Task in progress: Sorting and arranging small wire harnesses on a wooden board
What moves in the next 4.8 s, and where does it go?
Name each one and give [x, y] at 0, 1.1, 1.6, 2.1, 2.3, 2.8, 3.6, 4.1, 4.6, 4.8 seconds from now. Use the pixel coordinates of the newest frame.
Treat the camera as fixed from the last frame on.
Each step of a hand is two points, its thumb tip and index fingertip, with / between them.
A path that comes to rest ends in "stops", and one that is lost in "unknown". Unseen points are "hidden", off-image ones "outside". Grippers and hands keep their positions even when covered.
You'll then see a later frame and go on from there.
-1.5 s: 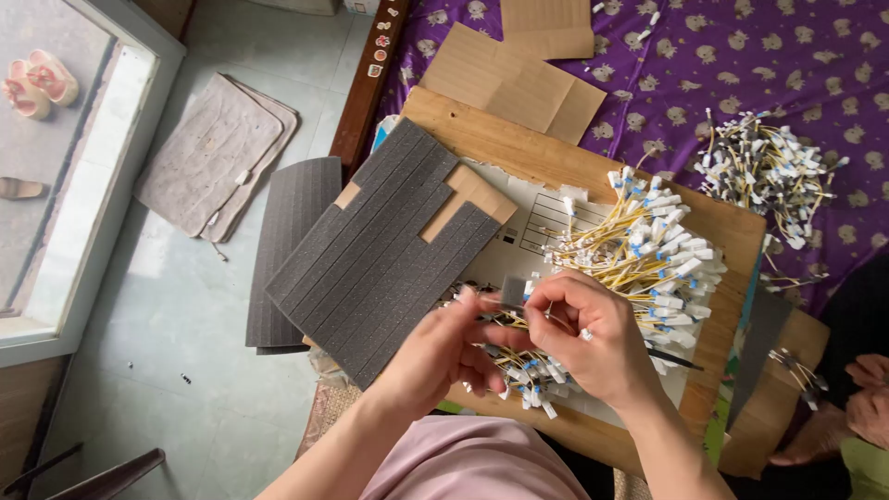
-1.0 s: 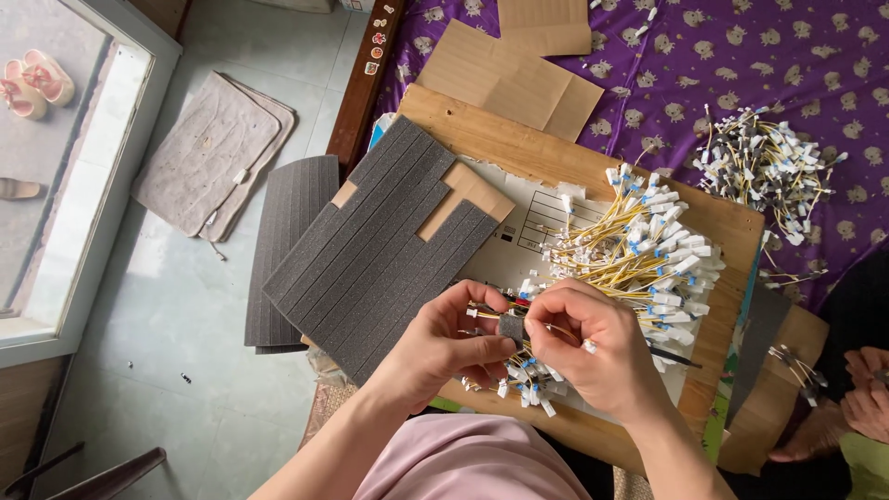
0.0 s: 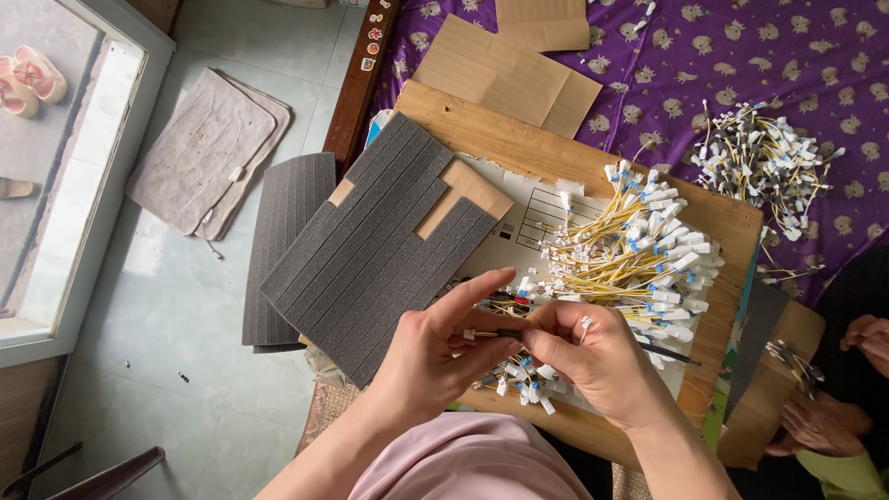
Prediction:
small gray foam square: hidden hidden hidden [418, 143] [417, 142] [415, 152] [455, 293] [494, 318] [498, 311] [502, 305]
left hand: [516, 350]/[512, 274] [464, 244]/[462, 254] [433, 164]/[431, 154] [407, 159]/[406, 132] [406, 164]/[403, 137] [410, 166]/[407, 150] [444, 311]/[444, 262] [493, 327]/[488, 331] [496, 319]/[491, 326] [499, 308]/[493, 321]
right hand: [525, 336]/[527, 346] [513, 302]/[504, 290] [515, 303]/[502, 288] [519, 302]/[503, 289] [519, 301]/[503, 288] [520, 303]/[504, 290] [519, 310]/[508, 287] stops

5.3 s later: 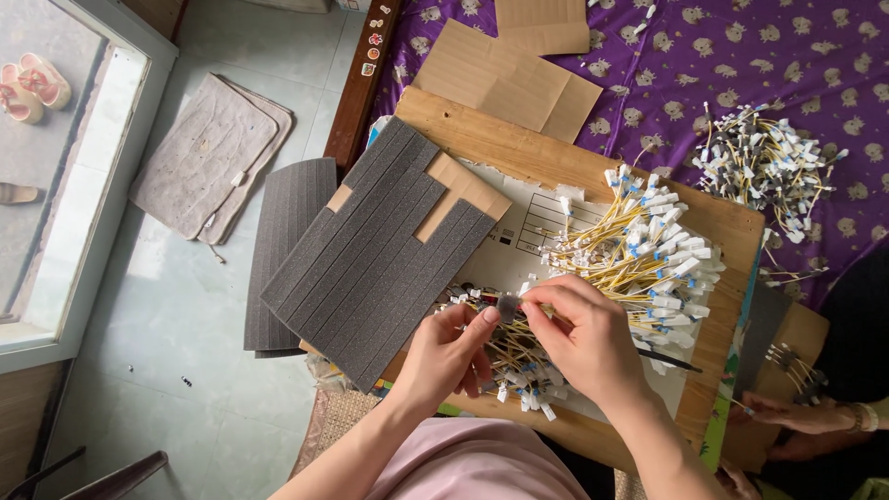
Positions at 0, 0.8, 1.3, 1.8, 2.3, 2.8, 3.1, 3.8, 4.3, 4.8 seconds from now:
yellow wire harness with white connectors: [521, 304] [527, 335] [534, 344] [534, 349] hidden hidden hidden hidden hidden hidden
yellow wire harness with white connectors: hidden hidden hidden hidden hidden hidden [614, 272] [521, 305] [514, 304] [513, 307]
small gray foam square: [507, 307] [513, 336] [520, 342] [521, 346] hidden hidden hidden hidden hidden hidden
small gray foam square: hidden hidden hidden hidden hidden hidden hidden [459, 232] [470, 307] [500, 309]
left hand: [497, 311]/[482, 342] [518, 346]/[513, 318] [503, 346]/[505, 286] [512, 359]/[510, 290] [507, 344]/[511, 336] [446, 284]/[452, 288] [450, 233]/[447, 211] [460, 241]/[447, 227] [471, 321]/[471, 309] [505, 314]/[500, 323]
right hand: [528, 305]/[525, 301] [534, 342]/[534, 348] [539, 350]/[542, 365] [537, 350]/[544, 367] [561, 323]/[555, 327] [605, 307]/[608, 298] [615, 286]/[623, 283] [533, 310]/[525, 310] [516, 314]/[514, 303] [518, 314]/[510, 306]

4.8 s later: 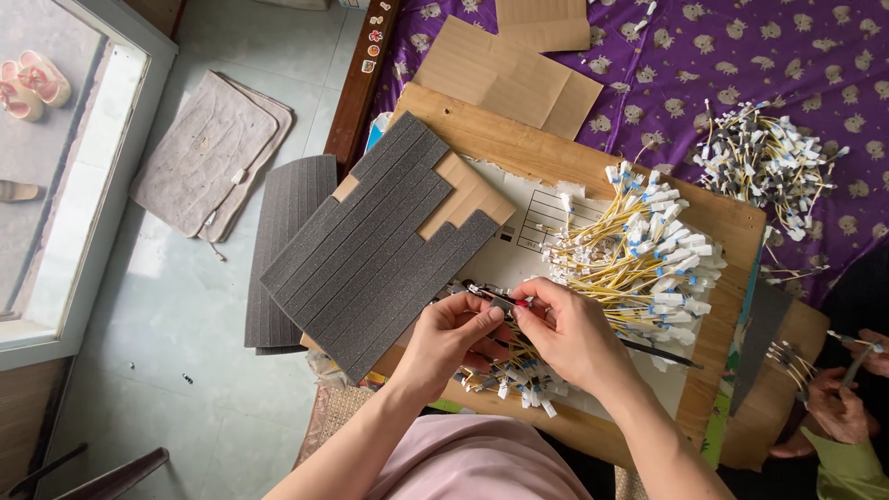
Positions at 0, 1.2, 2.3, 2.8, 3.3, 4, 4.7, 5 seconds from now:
yellow wire harness with white connectors: [513, 304] [522, 316] [527, 336] [522, 344] [505, 357] hidden hidden hidden
small gray foam square: [500, 306] [508, 310] [511, 332] [509, 344] hidden hidden hidden hidden
left hand: [505, 310]/[500, 320] [502, 322]/[487, 329] [495, 344]/[495, 273] [510, 363]/[502, 289] [488, 359]/[501, 347] [468, 257]/[458, 230] [459, 216]/[457, 232] [430, 222]/[429, 236]
right hand: [518, 311]/[510, 303] [527, 324]/[522, 321] [528, 343]/[533, 357] [525, 342]/[512, 348] [521, 364]/[516, 364] [595, 306]/[592, 296] [634, 275]/[625, 262] [641, 267]/[625, 258]

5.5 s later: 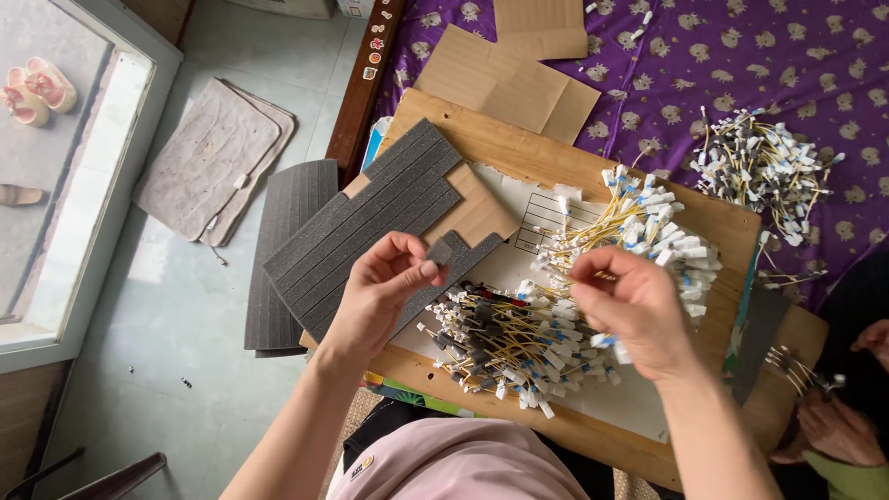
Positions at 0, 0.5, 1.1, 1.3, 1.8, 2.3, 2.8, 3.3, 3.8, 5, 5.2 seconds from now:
yellow wire harness with white connectors: [572, 282] [497, 297] [506, 302] [507, 301] [506, 300] [516, 297] [520, 320] [514, 317] [515, 324] hidden hidden
small gray foam square: [439, 254] [441, 286] [495, 312] [496, 307] [499, 300] [502, 302] [501, 322] [497, 309] [499, 322] hidden hidden
left hand: [439, 268]/[429, 254] [437, 297]/[429, 283] [495, 320]/[482, 320] [495, 316]/[481, 319] [502, 298]/[483, 312] [491, 308]/[476, 319] [469, 296]/[507, 307] [466, 282]/[487, 287] [503, 340]/[499, 272] [472, 283]/[473, 283] [460, 250]/[463, 251]
right hand: [574, 292]/[569, 271] [500, 308]/[501, 301] [516, 311]/[507, 296] [514, 308]/[506, 296] [513, 308]/[507, 296] [524, 303]/[524, 301] [515, 325]/[522, 322] [522, 321]/[522, 325] [517, 326]/[521, 340] [507, 299]/[498, 291] [509, 304]/[500, 294]

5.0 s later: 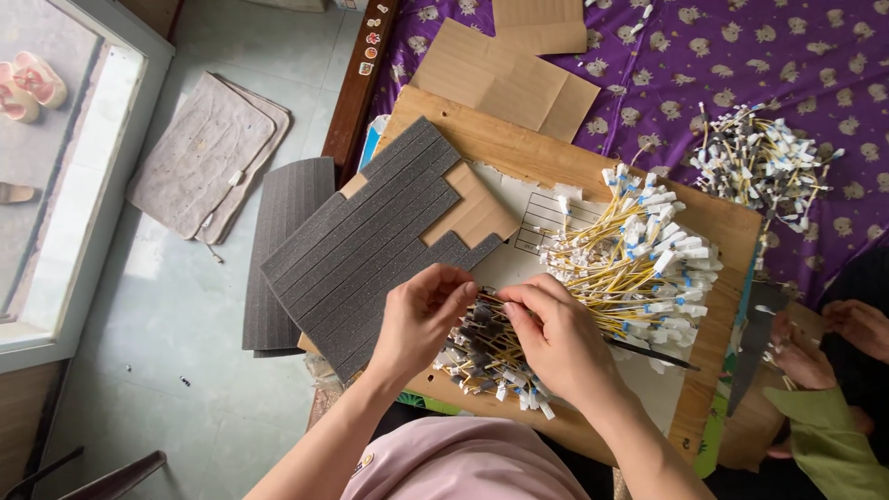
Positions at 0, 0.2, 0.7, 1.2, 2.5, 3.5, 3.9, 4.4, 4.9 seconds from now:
yellow wire harness with white connectors: [497, 299] [501, 304] [502, 306] [506, 304] [509, 307] [510, 305] [528, 307] [524, 329] [524, 336]
small gray foam square: hidden hidden [490, 250] [442, 236] [498, 311] [501, 309] [511, 307] [508, 332] [507, 330]
left hand: [474, 289]/[474, 289] [461, 255]/[464, 255] [487, 248]/[480, 258] [444, 250]/[437, 246] [493, 321]/[465, 301] [502, 297]/[465, 318] [484, 309]/[517, 331] [511, 350]/[521, 305] [493, 336]/[503, 278]
right hand: [509, 304]/[499, 295] [511, 309]/[501, 298] [512, 313]/[508, 298] [514, 313]/[509, 297] [518, 316]/[509, 301] [519, 316]/[516, 310] [536, 308]/[532, 311] [530, 333]/[534, 345] [532, 345]/[530, 350]

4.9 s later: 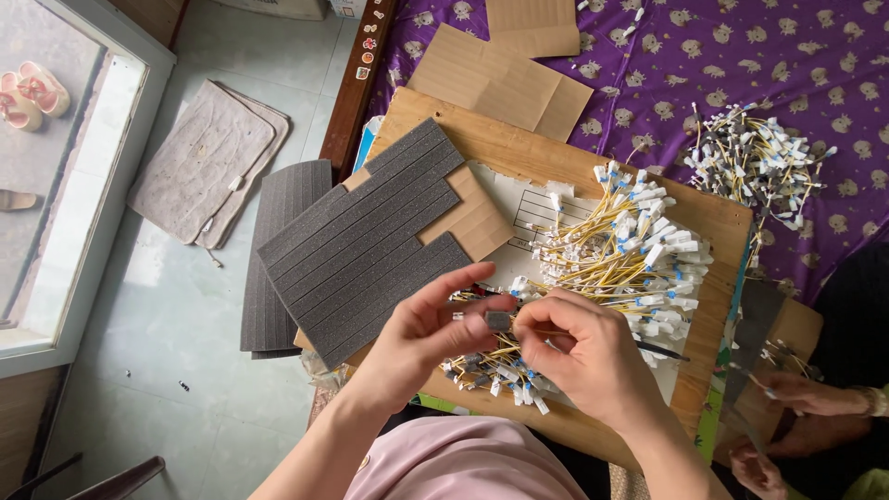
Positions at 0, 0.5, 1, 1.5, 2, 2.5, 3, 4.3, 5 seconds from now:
large gray scored foam sheet with brown backing: [369, 242] [369, 242] [369, 242] [369, 242] [384, 255] [388, 256] [375, 249] stops
yellow wire harness with white connectors: hidden hidden hidden [591, 281] [565, 267] [567, 267] [499, 296] [505, 305] [508, 300]
small gray foam square: hidden hidden hidden hidden [451, 158] [433, 140] [413, 190] [491, 312] [498, 307]
left hand: [482, 325]/[493, 270] [502, 342]/[490, 325] [473, 316]/[476, 306] [439, 252]/[440, 253] [444, 175]/[438, 149] [413, 149]/[414, 122] [403, 180]/[415, 179] [481, 311]/[451, 278] [463, 305]/[451, 287]
right hand: [522, 335]/[520, 340] [518, 343]/[520, 359] [607, 307]/[599, 293] [592, 297]/[595, 298] [589, 292]/[573, 279] [581, 283]/[576, 278] [510, 302]/[508, 305] [513, 318]/[501, 303] [519, 307]/[516, 305]

